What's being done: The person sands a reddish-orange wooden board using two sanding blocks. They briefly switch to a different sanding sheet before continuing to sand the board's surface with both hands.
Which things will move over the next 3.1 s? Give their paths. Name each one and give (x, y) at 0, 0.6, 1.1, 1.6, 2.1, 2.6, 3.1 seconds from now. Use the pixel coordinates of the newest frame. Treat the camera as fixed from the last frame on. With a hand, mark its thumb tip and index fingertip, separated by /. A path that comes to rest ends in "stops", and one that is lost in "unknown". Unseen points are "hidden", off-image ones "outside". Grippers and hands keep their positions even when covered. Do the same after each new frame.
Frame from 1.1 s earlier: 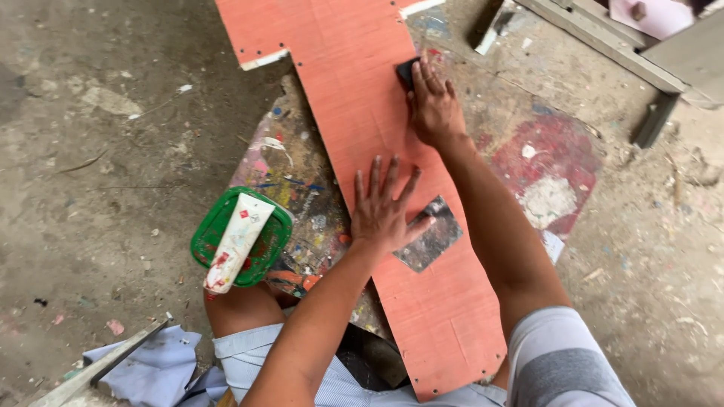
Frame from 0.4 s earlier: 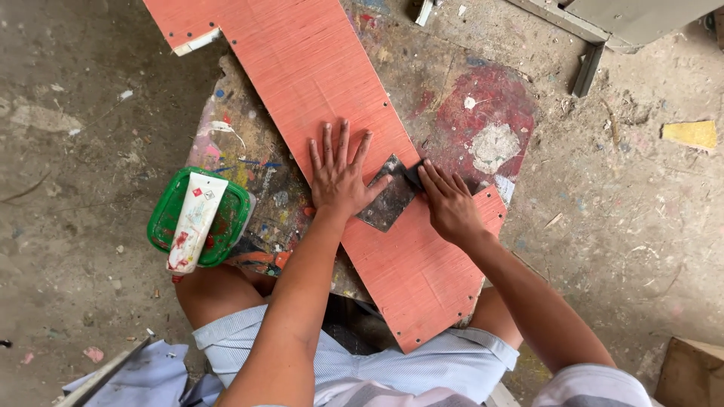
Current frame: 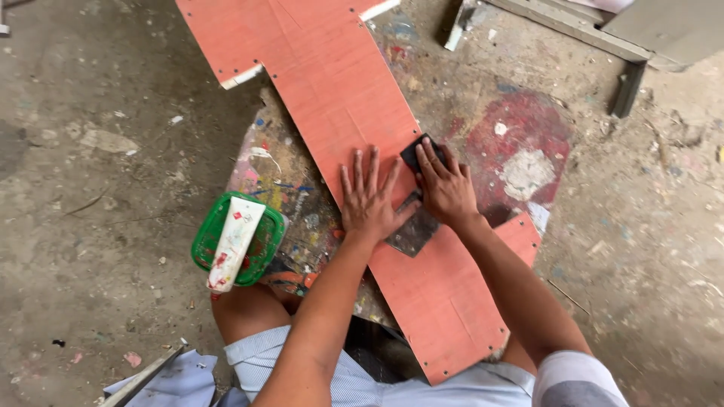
small black sanding block: (420, 154) (378, 70) (359, 39) (409, 126) (475, 232) (434, 170) (425, 151)
right hand: (420, 173)/(421, 144) (375, 91)/(379, 62) (358, 56)/(363, 31) (412, 146)/(409, 120) (475, 252)/(473, 227) (433, 191)/(434, 165) (430, 158)/(428, 136)

